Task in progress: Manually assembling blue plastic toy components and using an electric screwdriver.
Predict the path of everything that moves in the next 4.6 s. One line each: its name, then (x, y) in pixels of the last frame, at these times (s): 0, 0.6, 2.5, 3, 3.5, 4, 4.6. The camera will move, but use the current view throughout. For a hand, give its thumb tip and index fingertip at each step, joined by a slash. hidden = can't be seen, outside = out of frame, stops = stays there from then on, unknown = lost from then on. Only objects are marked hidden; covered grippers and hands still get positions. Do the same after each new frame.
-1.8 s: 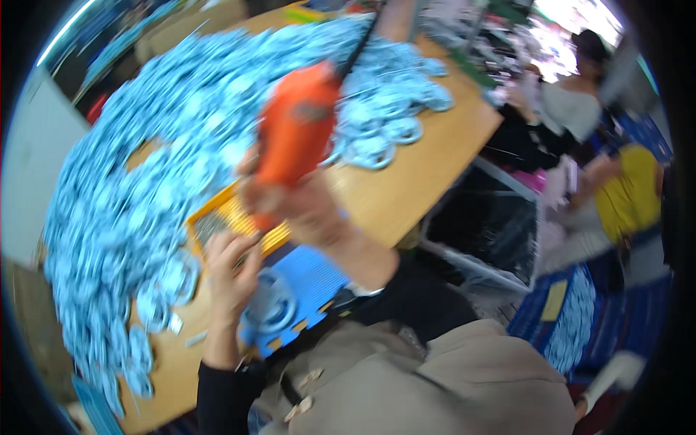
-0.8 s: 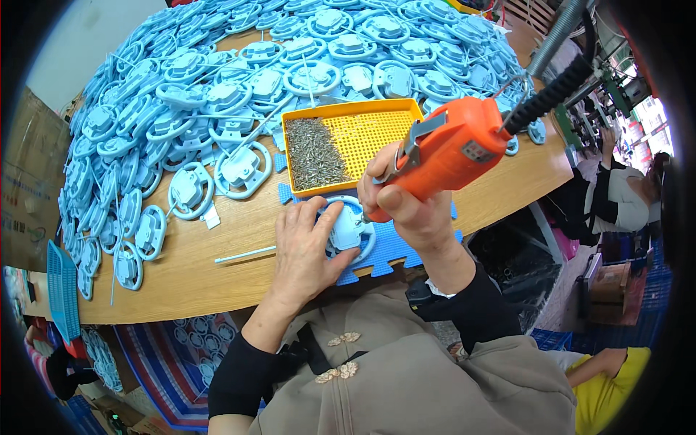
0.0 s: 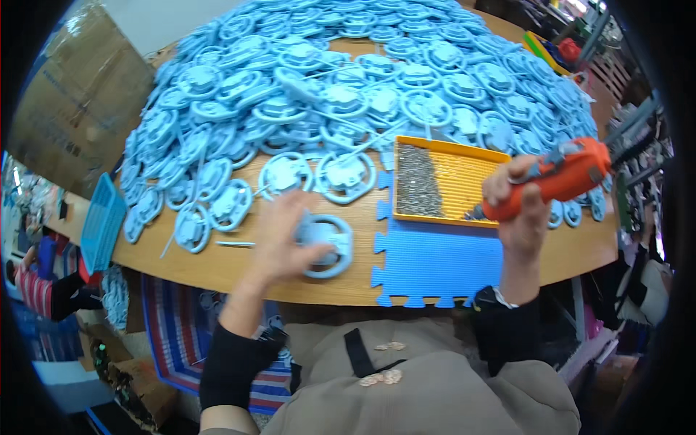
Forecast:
orange electric screwdriver: (547, 179) (540, 156) (559, 191) (535, 237) (524, 244) (530, 244) (530, 259)
blue toy steering wheel with rod: (322, 246) (299, 247) stops
blue toy steering wheel with rod: (286, 178) (330, 197) (416, 269) stops
left hand: (322, 243)/(314, 197) (313, 224)/(319, 174) (440, 235)/(436, 227) (417, 288)/(428, 251) stops
right hand: (530, 190)/(512, 166) (522, 157)/(510, 147) (571, 206)/(527, 176) (502, 271)/(481, 232) (483, 272)/(472, 236) (496, 267)/(481, 233) (480, 282)/(474, 246)

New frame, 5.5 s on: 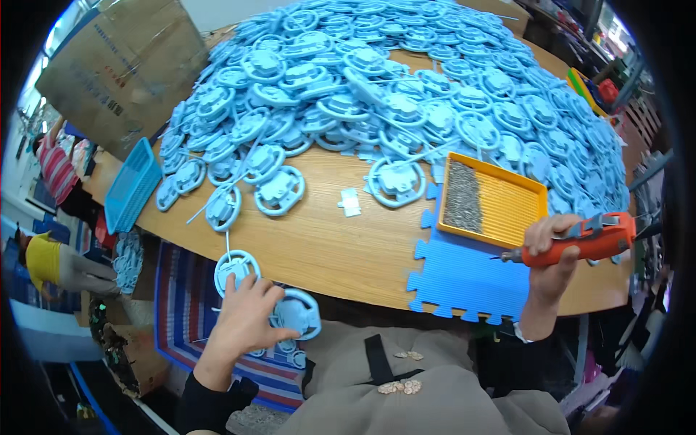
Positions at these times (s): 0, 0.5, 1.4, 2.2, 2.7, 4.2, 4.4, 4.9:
orange electric screwdriver: (576, 239) (582, 214) (582, 215) (577, 235) (573, 251) (534, 235) (565, 241) (563, 187)
blue toy steering wheel with rod: (280, 190) (314, 193) (462, 262) hidden hidden (443, 261) (338, 291) hidden
blue toy steering wheel with rod: (223, 207) (223, 207) (223, 207) (223, 207) (223, 207) (223, 207) (223, 207) (279, 230)
left hand: (299, 330)/(287, 292) (330, 213)/(302, 172) (469, 284)/(467, 243) (471, 256)/(471, 247) (462, 271)/(460, 265) (441, 288)/(448, 247) (347, 318)/(335, 271) (269, 243)/(274, 210)
right hand: (576, 255)/(556, 224) (575, 218)/(563, 197) (592, 204)/(580, 195) (588, 234)/(568, 215) (584, 273)/(554, 232) (517, 260)/(499, 231) (563, 262)/(536, 224) (545, 183)/(538, 173)

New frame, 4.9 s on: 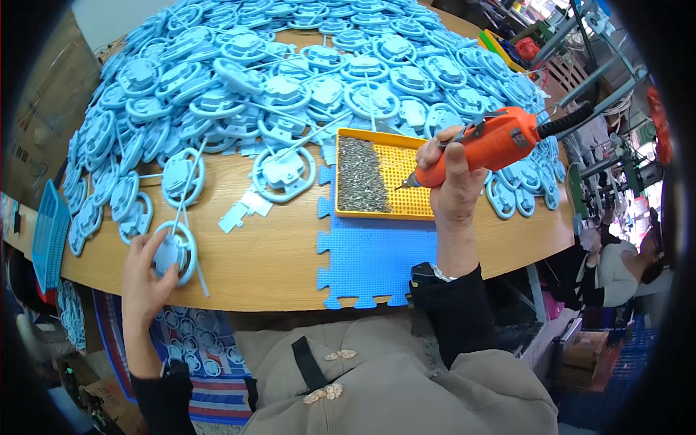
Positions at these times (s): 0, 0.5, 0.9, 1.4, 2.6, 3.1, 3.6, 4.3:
orange electric screwdriver: (478, 147) (483, 135) (482, 134) (475, 127) (496, 203) (471, 214) (501, 143) (487, 128)
blue toy steering wheel with rod: (174, 253) (346, 264) (362, 261) (380, 267) (369, 253) (363, 254) (271, 234) hidden
blue toy steering wheel with rod: (284, 172) (284, 172) (284, 172) (284, 172) (284, 172) (284, 172) (284, 172) (291, 199)
left hand: (168, 269)/(165, 233) (354, 277)/(335, 255) (359, 296)/(361, 251) (377, 297)/(392, 253) (373, 278)/(360, 236) (372, 276)/(357, 235) (283, 230)/(266, 183) (284, 221)/(268, 187)
right hand: (454, 146)/(444, 136) (461, 127)/(457, 123) (460, 126)/(456, 128) (456, 120)/(451, 118) (474, 232)/(449, 198) (426, 247)/(414, 213) (479, 138)/(469, 129) (469, 118)/(463, 122)

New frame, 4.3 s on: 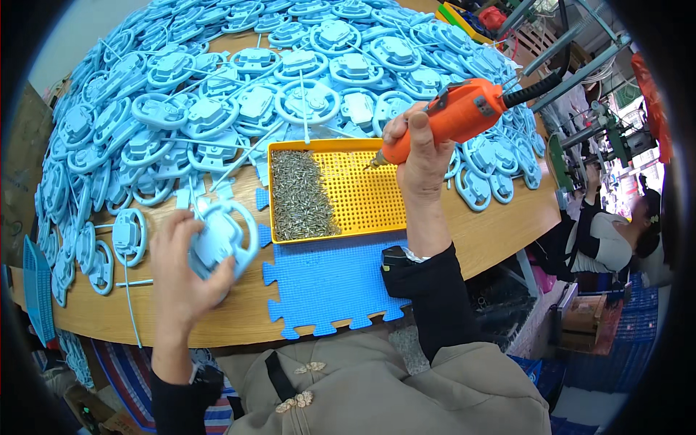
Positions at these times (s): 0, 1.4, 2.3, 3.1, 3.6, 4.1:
orange electric screwdriver: (444, 122) (395, 301) (461, 189) (468, 165) (474, 173) (496, 176)
blue toy steering wheel with rod: (223, 239) (304, 283) (189, 344) hidden hidden hidden
left hand: (223, 261)/(199, 230) (323, 301)/(298, 279) (221, 362)/(193, 323) (206, 188)/(181, 128) (237, 227)/(228, 178) (256, 119)/(255, 102)
right hand: (417, 114)/(413, 117) (341, 347)/(335, 288) (457, 206)/(421, 168) (447, 182)/(430, 150) (452, 196)/(433, 160) (476, 204)/(454, 164)

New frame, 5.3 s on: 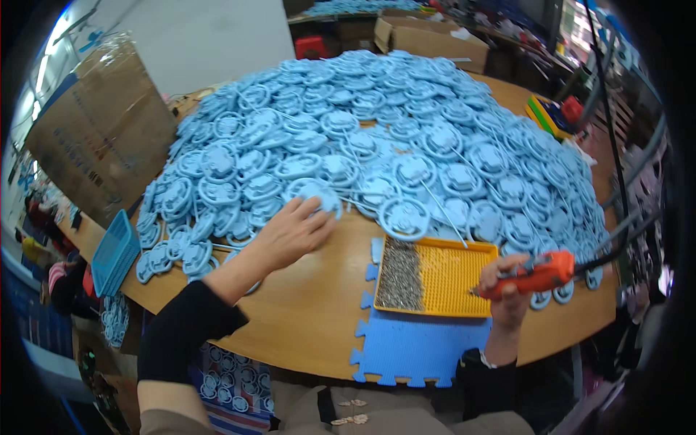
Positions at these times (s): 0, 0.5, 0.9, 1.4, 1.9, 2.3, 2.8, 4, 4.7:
orange electric screwdriver: (527, 276) (518, 255) (515, 248) (517, 240) (523, 240) (490, 319) (478, 326) (523, 229) (543, 281)
blue toy steering wheel with rod: (313, 201) (349, 340) (357, 343) (377, 343) (397, 342) (400, 338) (400, 337) (309, 322) (309, 322)
blue toy steering wheel with rod: (405, 217) (405, 217) (405, 217) (405, 217) (405, 217) (405, 217) (405, 217) (417, 222) (397, 342)
left hand: (314, 234)/(332, 220) (386, 363)/(404, 346) (345, 362)/(364, 327) unknown
right hand: (509, 292)/(504, 264) (497, 259)/(489, 243) (496, 252)/(491, 238) (502, 238)/(497, 229) (506, 241)/(502, 227) (480, 346)/(455, 310) (431, 355)/(432, 320) (498, 226)/(500, 220) (526, 293)/(504, 261)

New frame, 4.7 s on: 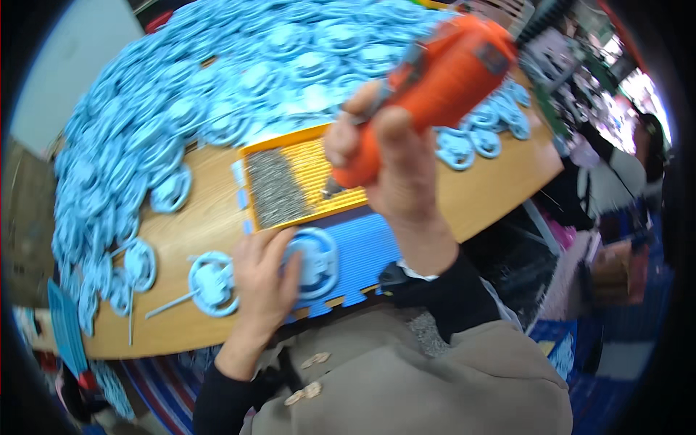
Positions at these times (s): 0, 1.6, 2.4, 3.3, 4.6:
orange electric screwdriver: (426, 98) (358, 207) (436, 93) (422, 66) (322, 68)
blue toy steering wheel with rod: (225, 123) (225, 123) (225, 123) (217, 125) (211, 260)
left hand: (293, 252)/(290, 231) (320, 281)/(297, 239) (357, 308)/(354, 257) (229, 137)/(230, 95) (214, 297)/(209, 265)
right hand: (400, 116)/(357, 100) (312, 272)/(309, 226) (413, 90)/(423, 84) (418, 78)/(386, 68) (286, 80)/(286, 76)

